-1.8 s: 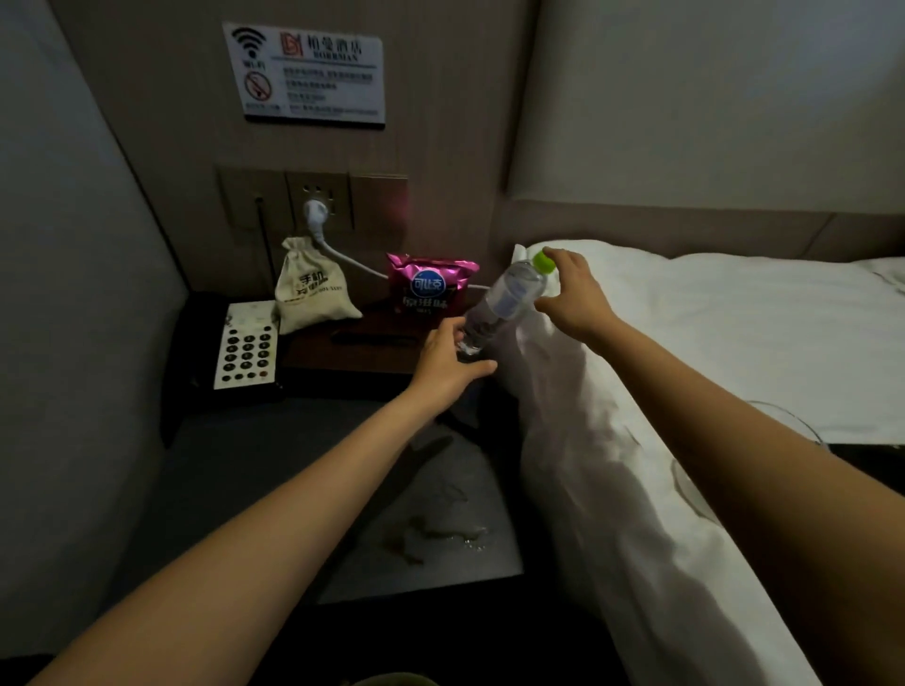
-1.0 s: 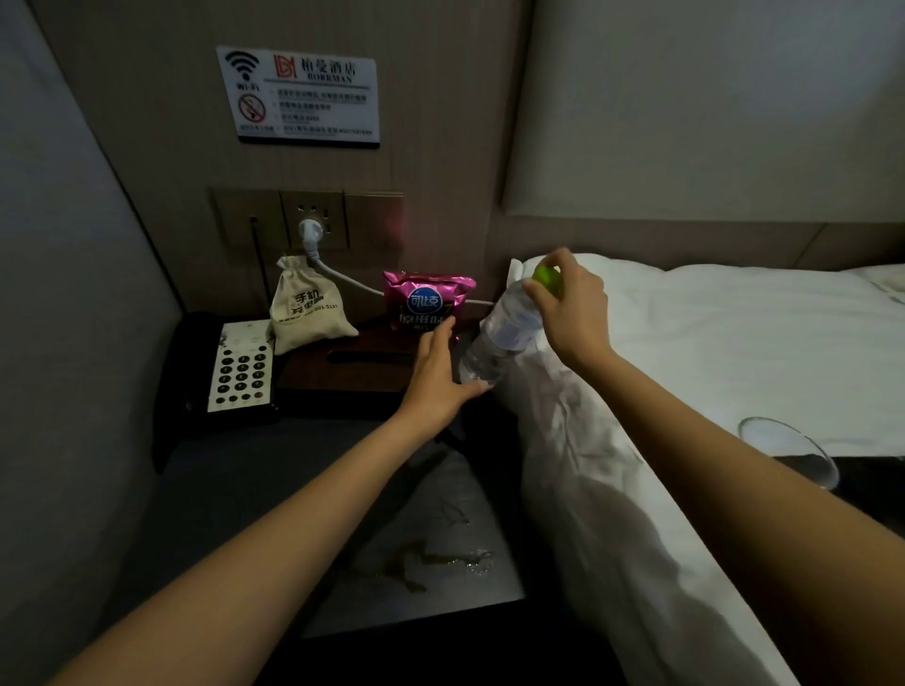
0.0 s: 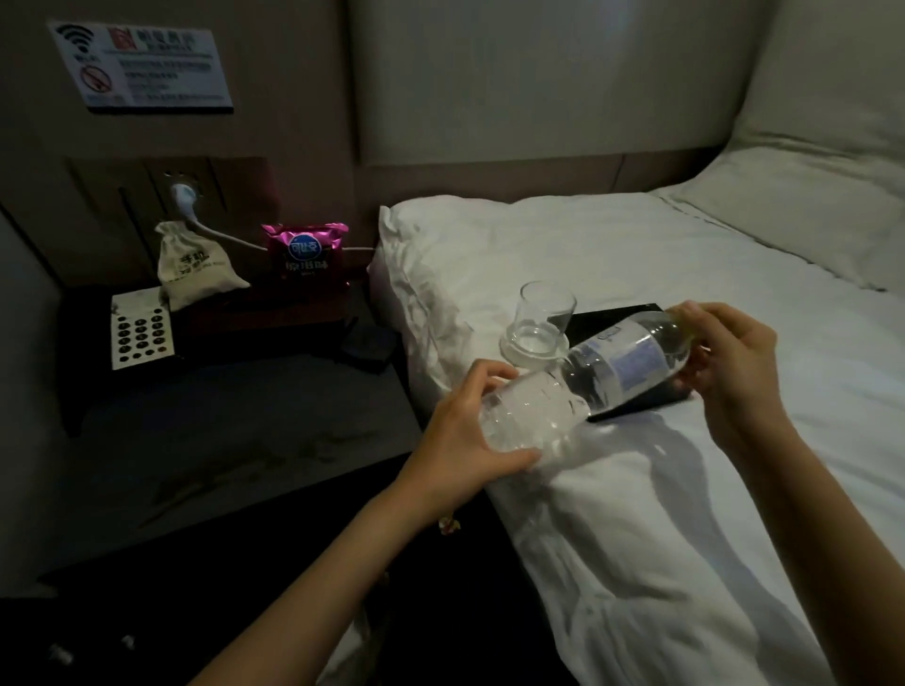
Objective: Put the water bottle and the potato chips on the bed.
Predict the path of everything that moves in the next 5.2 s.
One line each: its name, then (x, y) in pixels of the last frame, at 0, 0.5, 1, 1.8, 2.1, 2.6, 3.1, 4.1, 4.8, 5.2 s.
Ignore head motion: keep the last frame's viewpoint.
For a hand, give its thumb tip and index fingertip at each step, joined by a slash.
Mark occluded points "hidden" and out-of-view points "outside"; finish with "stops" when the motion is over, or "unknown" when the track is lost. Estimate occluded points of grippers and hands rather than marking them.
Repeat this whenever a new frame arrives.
clear water bottle with green cap: (587, 379) (659, 417) (646, 429) hidden hidden hidden (641, 436) stops
pink potato chip bag: (305, 252) (305, 252) (305, 252) (305, 252) (302, 247) (297, 218) (407, 172) (778, 321) (764, 349) (734, 321)
left hand: (540, 452)/(516, 381) (626, 464)/(604, 396) (604, 460)/(586, 393) (268, 271)/(246, 245) (281, 246)/(253, 227) (276, 216)/(255, 182) (382, 152)/(360, 130) (677, 341)/(672, 309) (663, 382)/(648, 358) (677, 339)/(658, 313)
right hand: (680, 305)/(665, 315) (738, 371)/(727, 379) (721, 373)/(725, 379) (347, 252)/(350, 233) (331, 250)/(340, 216) (328, 222)/(330, 183) (445, 155)/(457, 142) (744, 268)/(764, 260) (680, 307)/(689, 293) (630, 255)/(652, 259)

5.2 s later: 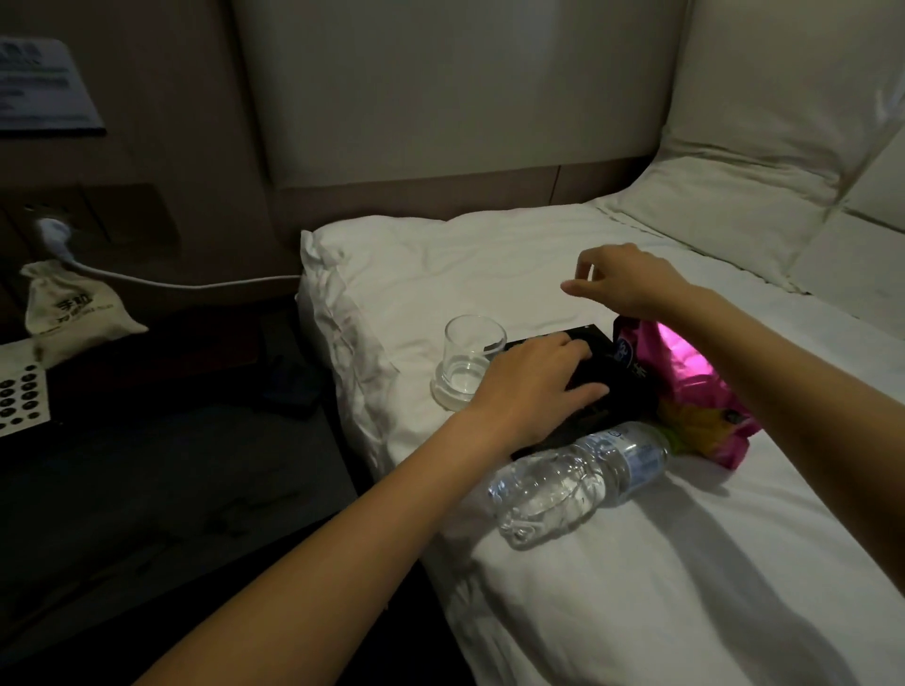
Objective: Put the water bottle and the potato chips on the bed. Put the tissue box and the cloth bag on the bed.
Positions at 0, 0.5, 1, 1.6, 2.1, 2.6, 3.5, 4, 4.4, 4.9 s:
dark brown tissue box: (167, 354) (167, 354) (167, 354) (167, 354) (114, 349) (141, 298) (499, 273) (500, 287) (490, 290) (490, 290)
beige drawstring cloth bag: (74, 311) (74, 311) (74, 311) (87, 309) (21, 311) (62, 243) (432, 233) (438, 254) (484, 225) (574, 272)
left hand: (607, 379)/(588, 348) (313, 272)/(313, 275) (9, 345)/(18, 385) (81, 342)/(77, 324) (37, 354)/(0, 326) (73, 317)/(22, 258) (429, 296)/(422, 239) (433, 307)/(429, 256) (467, 289)/(469, 233) (556, 330)/(560, 291)
right hand: (558, 283)/(582, 284) (336, 262)/(339, 266) (128, 341)/(128, 334) (167, 398)/(155, 356) (146, 391)/(122, 344) (199, 349)/(168, 298) (520, 310)/(483, 257) (518, 329)/(488, 281) (498, 235)/(511, 169) (589, 281)/(599, 266)

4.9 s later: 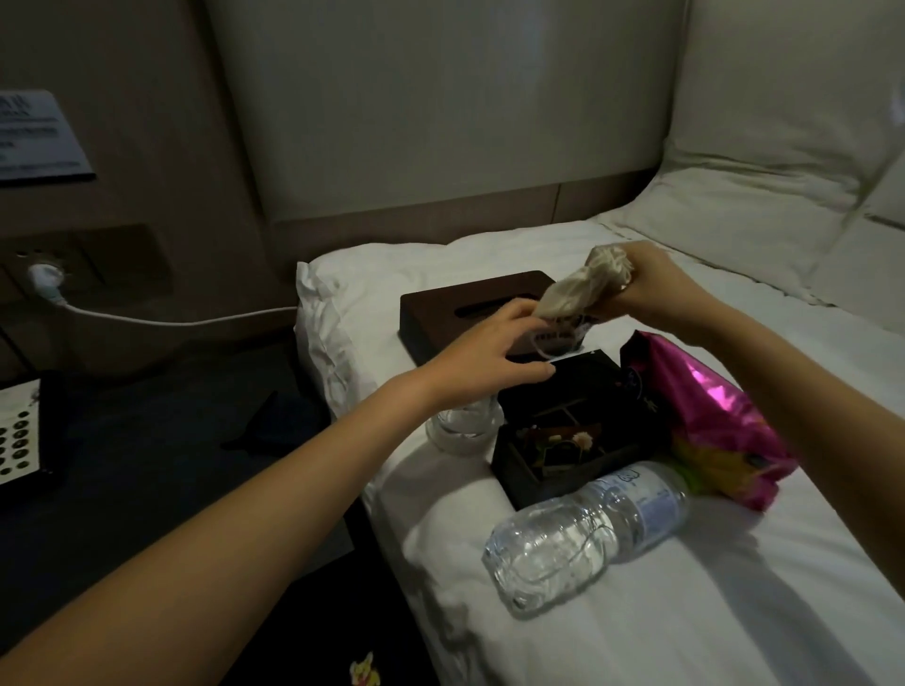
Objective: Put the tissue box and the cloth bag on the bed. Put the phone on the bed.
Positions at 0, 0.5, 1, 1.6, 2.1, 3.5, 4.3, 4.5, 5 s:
beige drawstring cloth bag: (577, 294) (563, 340) (569, 364) (566, 378) stops
black telephone with white keypad: (17, 436) (17, 436) (17, 436) (17, 436) (17, 436) (13, 454) (64, 392) (108, 371) (279, 285)
left hand: (554, 365)/(558, 322) (540, 401)/(534, 378) (504, 393)/(507, 351) (411, 361)/(410, 326) (36, 463)/(23, 442) outside outside outside (203, 303)/(221, 307)
right hand: (590, 309)/(600, 293) (566, 345)/(569, 320) (610, 364)/(575, 344) (496, 305)/(463, 298) (144, 404)/(151, 406) (10, 460)/(23, 455) (82, 402)/(87, 398) (139, 372)/(138, 372) (315, 295)/(310, 294)

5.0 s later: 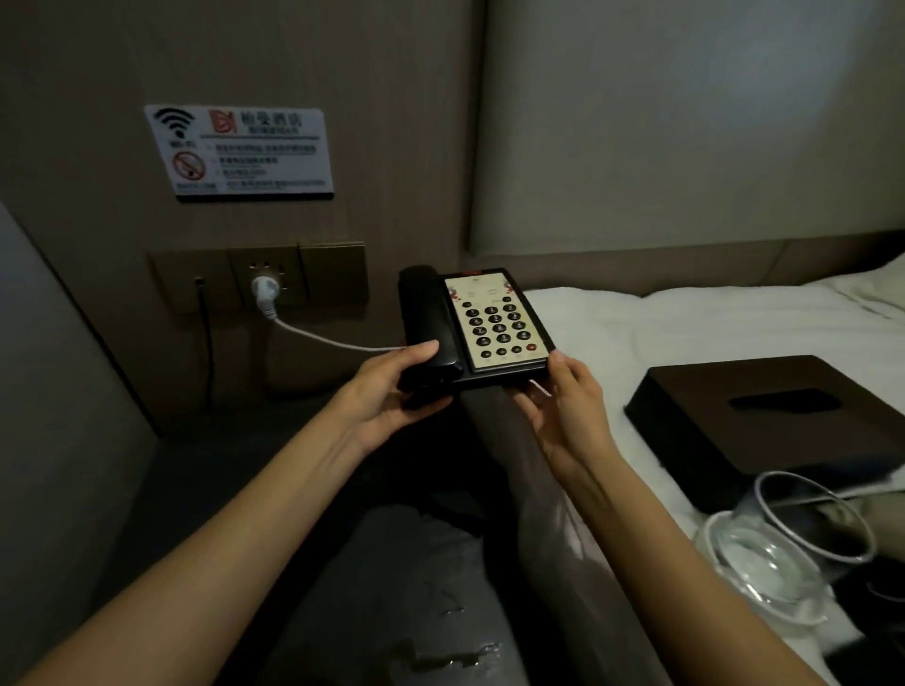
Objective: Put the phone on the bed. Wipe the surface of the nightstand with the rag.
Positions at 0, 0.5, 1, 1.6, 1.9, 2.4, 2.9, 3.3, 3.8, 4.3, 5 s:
black telephone with white keypad: (475, 325) (572, 311) (587, 331) (571, 322) stops
dark gray rag: (459, 493) (459, 493) (459, 493) (459, 493) (438, 486) (369, 483) (239, 524) (197, 550) (172, 580) (145, 601) (105, 684)
left hand: (440, 351)/(446, 353) (552, 325)/(547, 332) (583, 346)/(571, 356) (448, 393)/(449, 391) (278, 485)/(287, 479) (211, 536)/(218, 527) (209, 519)/(224, 531) (176, 554)/(178, 505) (95, 624)/(135, 580) (39, 621)/(75, 588) (48, 657)/(67, 644)
right hand: (551, 354)/(538, 350) (576, 340)/(597, 334) (580, 367)/(605, 367) (533, 418)/(550, 384) (443, 493)/(451, 459) (355, 511)/(346, 480) (240, 525)/(233, 529) (216, 517)/(222, 511) (207, 564)/(195, 532) (117, 610)/(114, 551) outside/(49, 642)

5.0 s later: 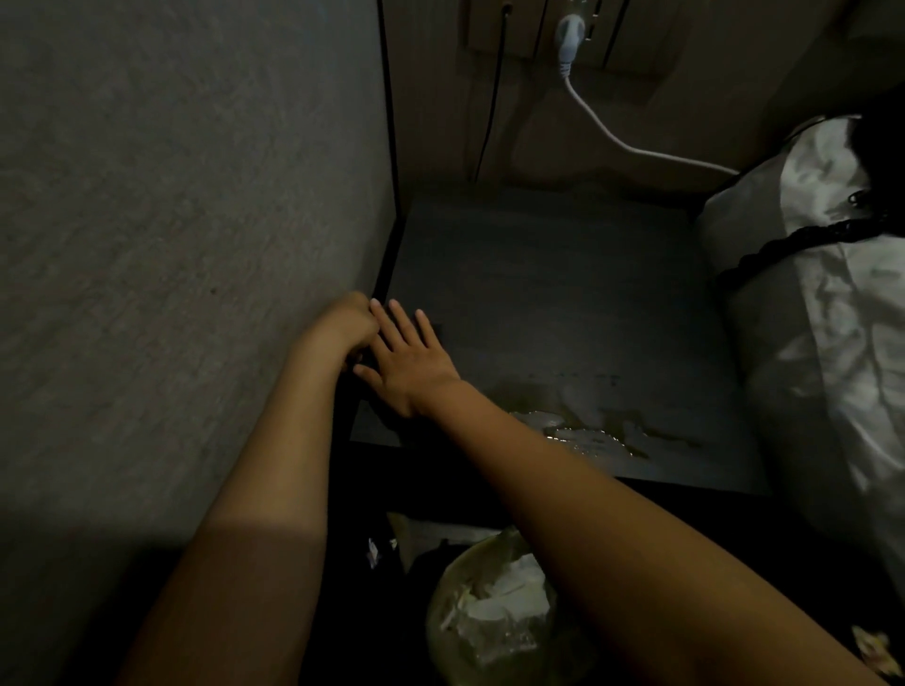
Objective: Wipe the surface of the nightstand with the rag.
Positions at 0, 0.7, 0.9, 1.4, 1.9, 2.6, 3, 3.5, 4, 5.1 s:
dark gray rag: (396, 356) (387, 406) (388, 409) (400, 408) (436, 411) (509, 422) (542, 427) (594, 433) (635, 436) (691, 444)
left hand: (369, 322)/(370, 321) (356, 347)/(354, 370) (351, 351)/(349, 373) (364, 359)/(359, 352) (404, 379)/(408, 348) (495, 444)/(505, 390) (528, 447)/(547, 392) (578, 449)/(596, 392) (614, 454)/(634, 401) (658, 478)/(666, 443)
right hand: (357, 363)/(364, 314) (347, 427)/(347, 364) (350, 434)/(347, 369) (377, 442)/(369, 376) (415, 445)/(408, 377) (484, 449)/(476, 387) (519, 455)/(511, 387) (571, 459)/(561, 393) (607, 462)/(600, 394) (674, 515)/(684, 440)

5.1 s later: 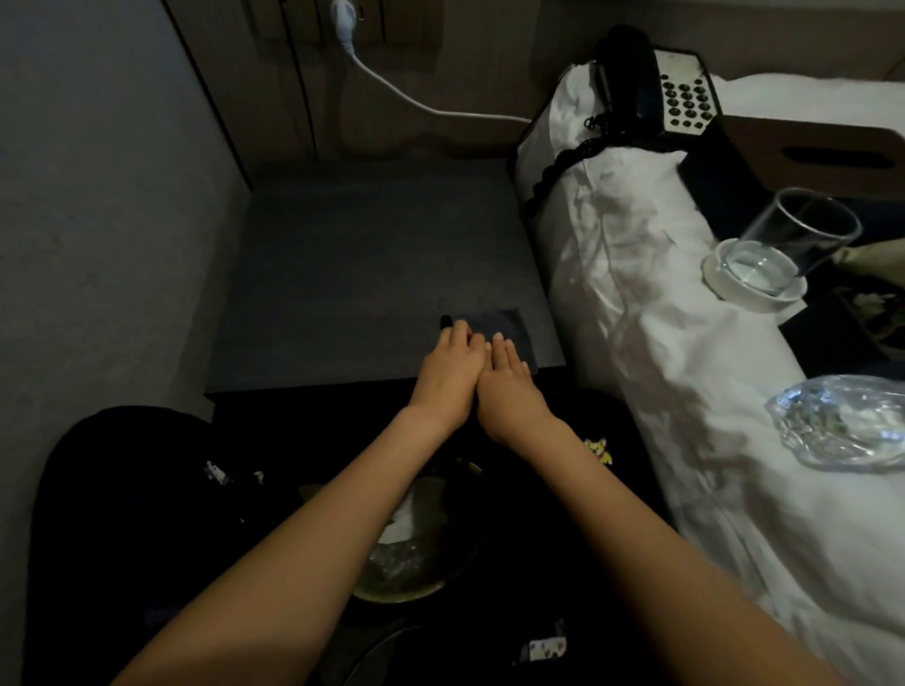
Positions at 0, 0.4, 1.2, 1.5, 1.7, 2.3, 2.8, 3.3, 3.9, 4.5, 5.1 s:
dark gray rag: (491, 335) (514, 333) (521, 314) (504, 305) (459, 300) (318, 313) (248, 313) (238, 293) (283, 270) (404, 255) (505, 251)
left hand: (475, 369)/(477, 341) (499, 364)/(504, 341) (505, 357)/(518, 305) (490, 346)/(498, 297) (450, 332)/(453, 307) (304, 349)/(311, 332) (237, 349)/(239, 331) (222, 300)/(223, 310) (275, 289)/(280, 264) (395, 274)/(398, 253) (491, 275)/(498, 248)
right hand: (489, 394)/(491, 336) (519, 379)/(520, 329) (536, 350)/(525, 309) (517, 323)/(513, 295) (471, 312)/(470, 289) (338, 331)/(331, 298) (264, 337)/(260, 302) (237, 327)/(238, 288) (283, 306)/(283, 258) (401, 290)/(404, 244) (503, 283)/(510, 241)

